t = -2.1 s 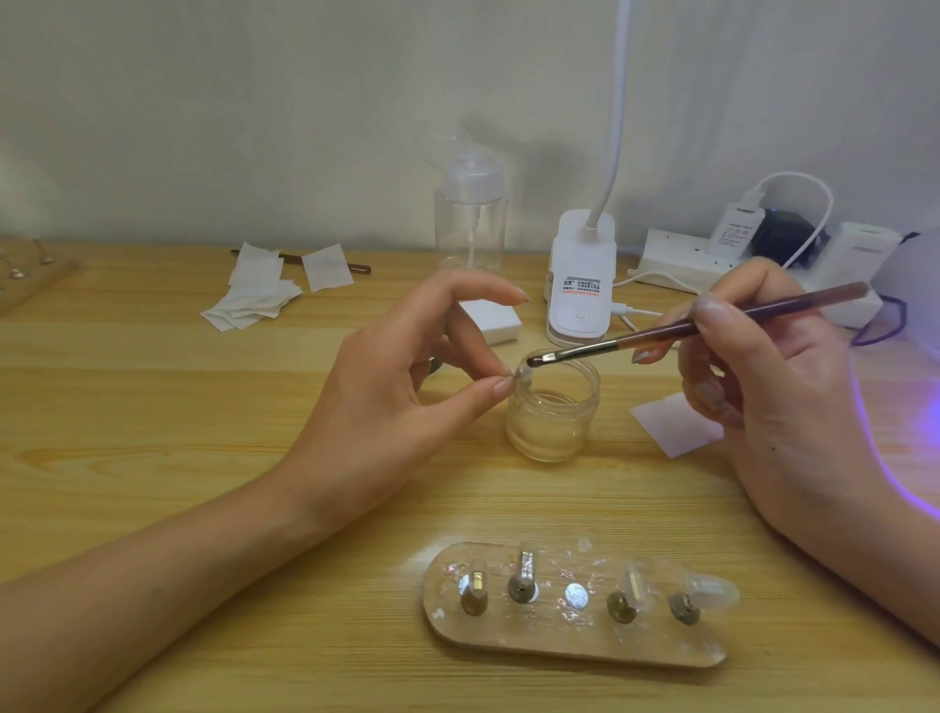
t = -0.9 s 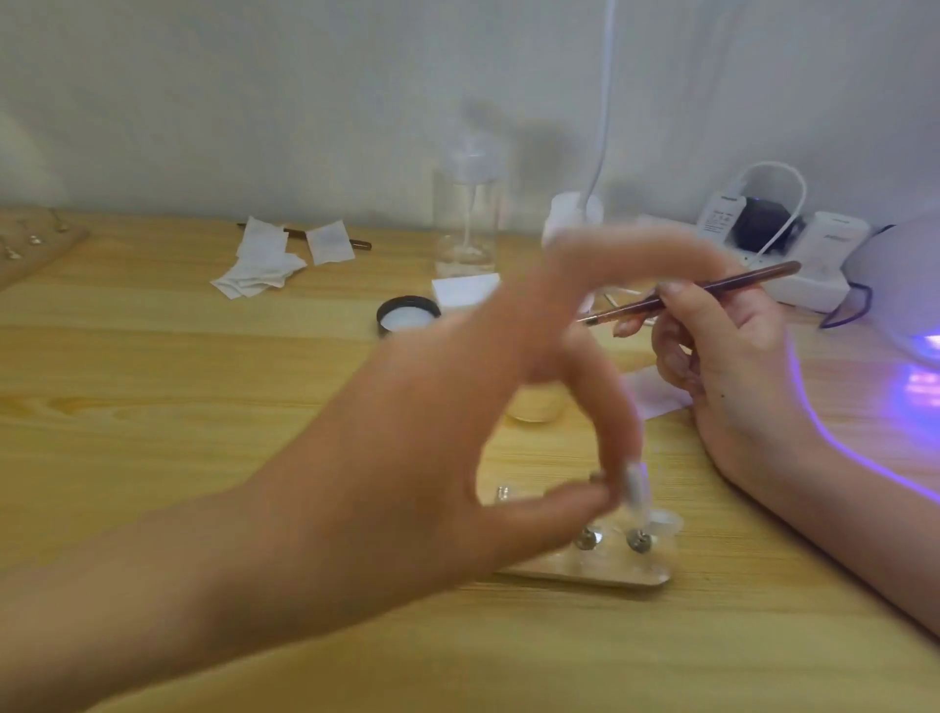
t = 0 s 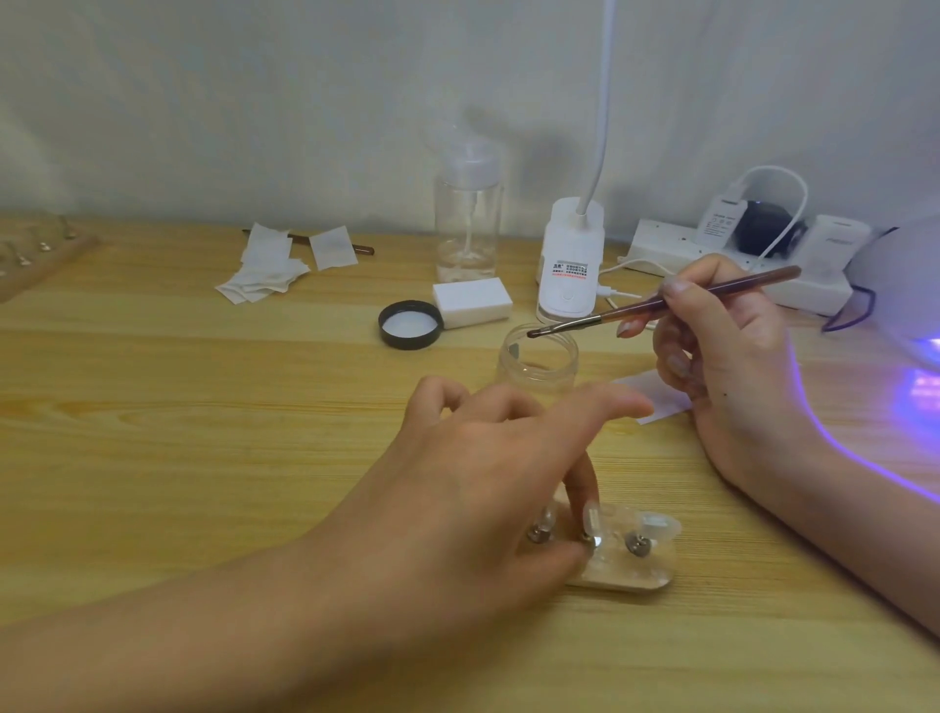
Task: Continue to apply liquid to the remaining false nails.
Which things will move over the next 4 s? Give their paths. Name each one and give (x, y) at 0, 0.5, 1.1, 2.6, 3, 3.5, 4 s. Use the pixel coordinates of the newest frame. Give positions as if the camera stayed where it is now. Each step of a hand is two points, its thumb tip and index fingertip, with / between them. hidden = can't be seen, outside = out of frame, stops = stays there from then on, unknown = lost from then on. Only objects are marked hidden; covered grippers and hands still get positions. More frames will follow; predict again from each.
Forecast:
brown-handled nail brush: (664, 303) (669, 299) (664, 304) (641, 304) (638, 307) (636, 308) (647, 303)
false nail on a metal holder: (589, 529) (594, 401) (495, 336) (505, 349) stops
left hand: (596, 540)/(681, 400) (619, 388)/(684, 215) (512, 324)/(494, 217) (504, 347)/(506, 260) (504, 349)/(513, 266) stops
right hand: (669, 274)/(682, 296) (666, 271)/(670, 299) (673, 280)/(684, 298) (647, 275)/(666, 303) (645, 277)/(661, 305) (634, 275)/(653, 306) (645, 276)/(667, 303)

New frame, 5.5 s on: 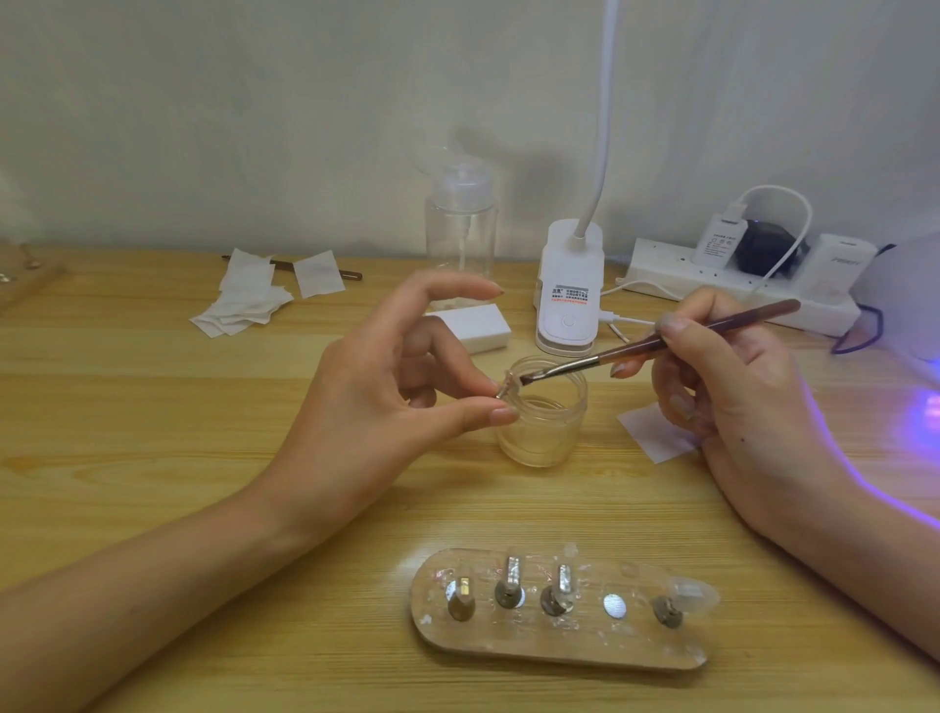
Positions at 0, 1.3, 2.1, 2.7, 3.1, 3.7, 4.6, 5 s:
left hand: (524, 405)/(503, 286) (513, 391)/(508, 289) (522, 392)/(513, 295) (511, 383)/(524, 284) (509, 385)/(526, 287) (504, 386)/(520, 291) (508, 389)/(525, 300) (512, 389)/(524, 301)

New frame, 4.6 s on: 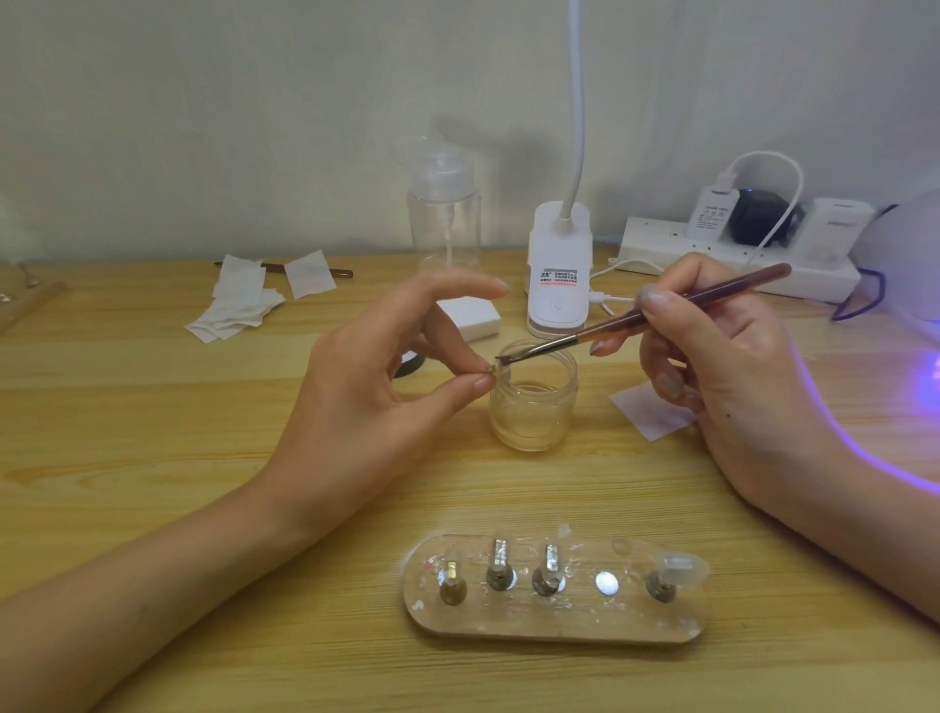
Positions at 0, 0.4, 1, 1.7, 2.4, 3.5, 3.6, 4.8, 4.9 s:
brown-handled nail brush: (643, 316) (649, 315) (658, 310) (658, 314) (674, 310) (668, 309) (667, 308) (660, 303) (658, 305)
false nail on a metal holder: (496, 369) (496, 369) (495, 369) (495, 368) hidden hidden hidden (607, 570) (607, 570)
large false nail on a metal holder: (671, 578) (671, 578) (671, 578) (671, 578) hidden hidden hidden (485, 352) (489, 356)
left hand: (494, 375)/(503, 284) (498, 375)/(503, 285) (500, 373)/(501, 287) (500, 374)/(501, 281) (697, 626)/(849, 385) (644, 594)/(762, 443) (661, 525)/(819, 448) (501, 351)/(460, 242) (503, 362)/(462, 242)
right hand: (638, 281)/(659, 311) (640, 284)/(663, 311) (655, 279)/(675, 308) (646, 284)/(665, 312) (675, 280)/(690, 305) (667, 275)/(685, 300) (666, 274)/(690, 301) (663, 273)/(685, 303) (658, 272)/(684, 302)

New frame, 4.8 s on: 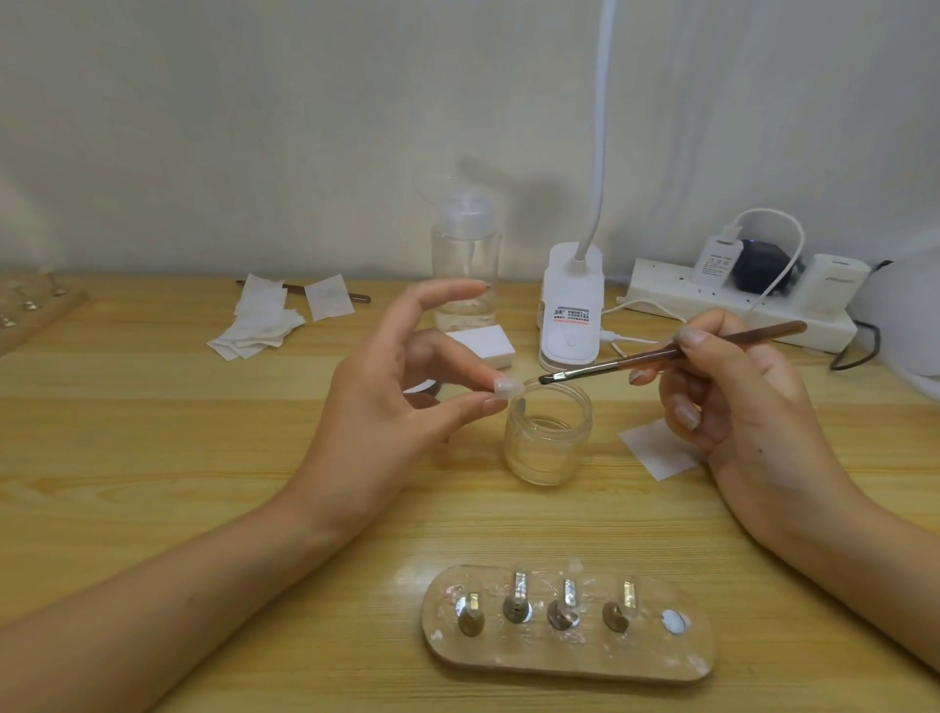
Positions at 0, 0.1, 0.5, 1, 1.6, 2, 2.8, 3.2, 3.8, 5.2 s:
brown-handled nail brush: (673, 351) (671, 353) (646, 361) (657, 362) (649, 361) (660, 363) (663, 357) (657, 362) (672, 356) (666, 357)
large false nail on a metal holder: (505, 388) (509, 392) (515, 402) stops
left hand: (522, 389)/(487, 283) (523, 399)/(488, 283) (513, 405)/(505, 316) (513, 406)/(505, 318) (513, 405)/(508, 324) (511, 405)/(506, 327) (523, 424)/(505, 331) (523, 426)/(506, 332) (523, 427)/(509, 333) (517, 406)/(518, 326)
right hand: (676, 323)/(697, 353) (672, 321)/(697, 353) (662, 333)/(671, 360) (664, 334)/(672, 359) (661, 336)/(668, 360) (664, 334)/(672, 359) (667, 325)/(680, 357) (666, 329)/(676, 358) (675, 330)/(687, 358) (670, 326)/(684, 356)

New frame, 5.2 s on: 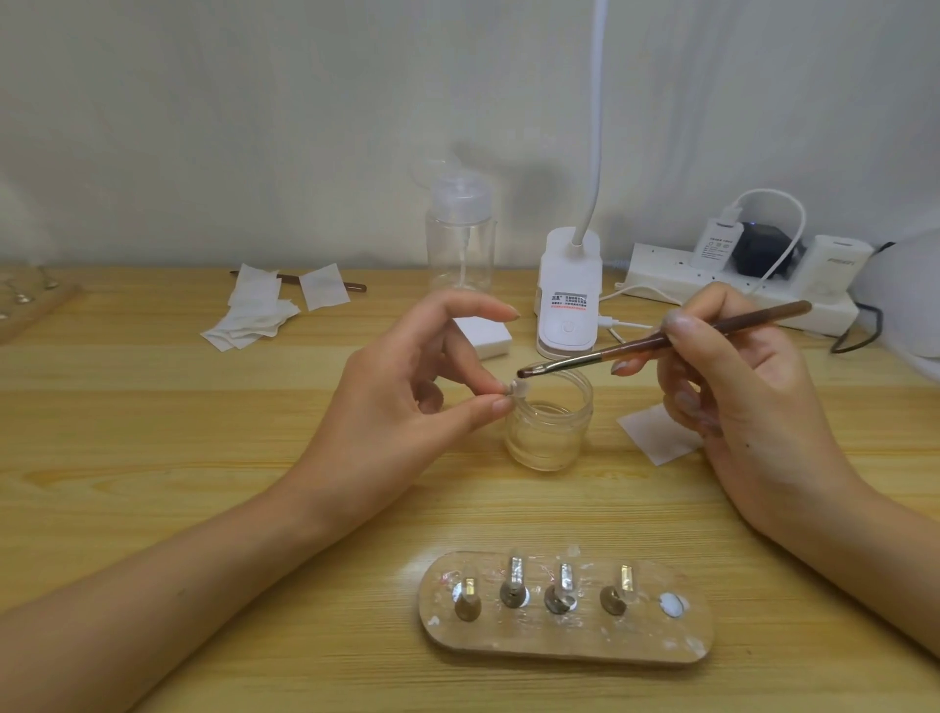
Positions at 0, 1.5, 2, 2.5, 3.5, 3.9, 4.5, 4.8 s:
left hand: (513, 392)/(514, 311) (519, 386)/(521, 308) (515, 390)/(517, 307) (514, 391)/(512, 310) (524, 403)/(512, 316) stops

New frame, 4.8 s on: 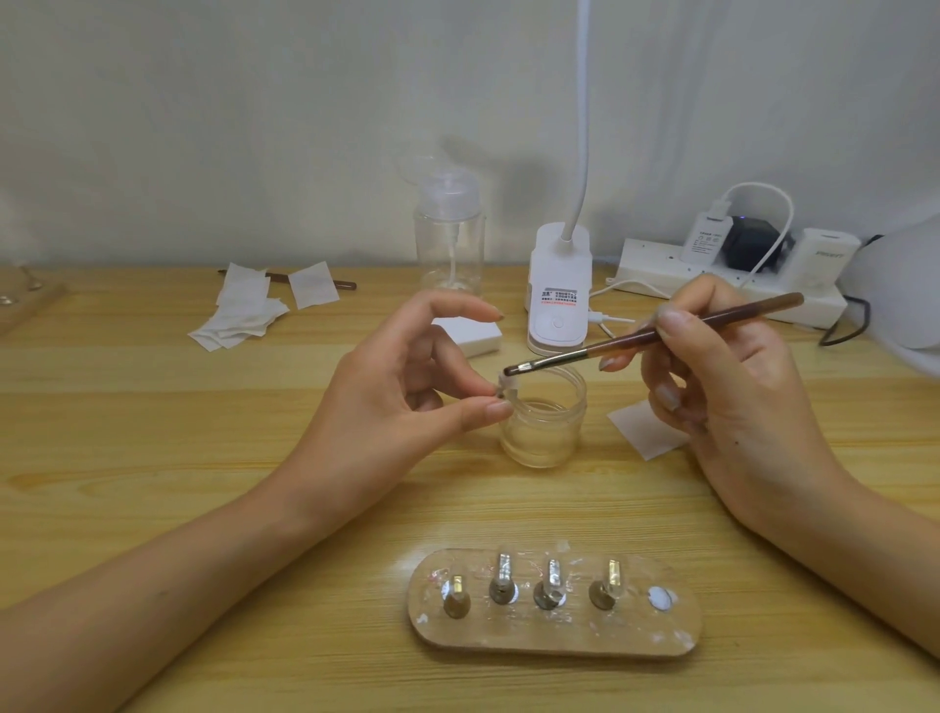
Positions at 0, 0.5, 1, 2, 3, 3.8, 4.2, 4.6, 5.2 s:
brown-handled nail brush: (654, 335) (655, 339) (663, 344) (674, 337) (668, 335) (646, 339) (652, 339) (660, 342) (647, 342)

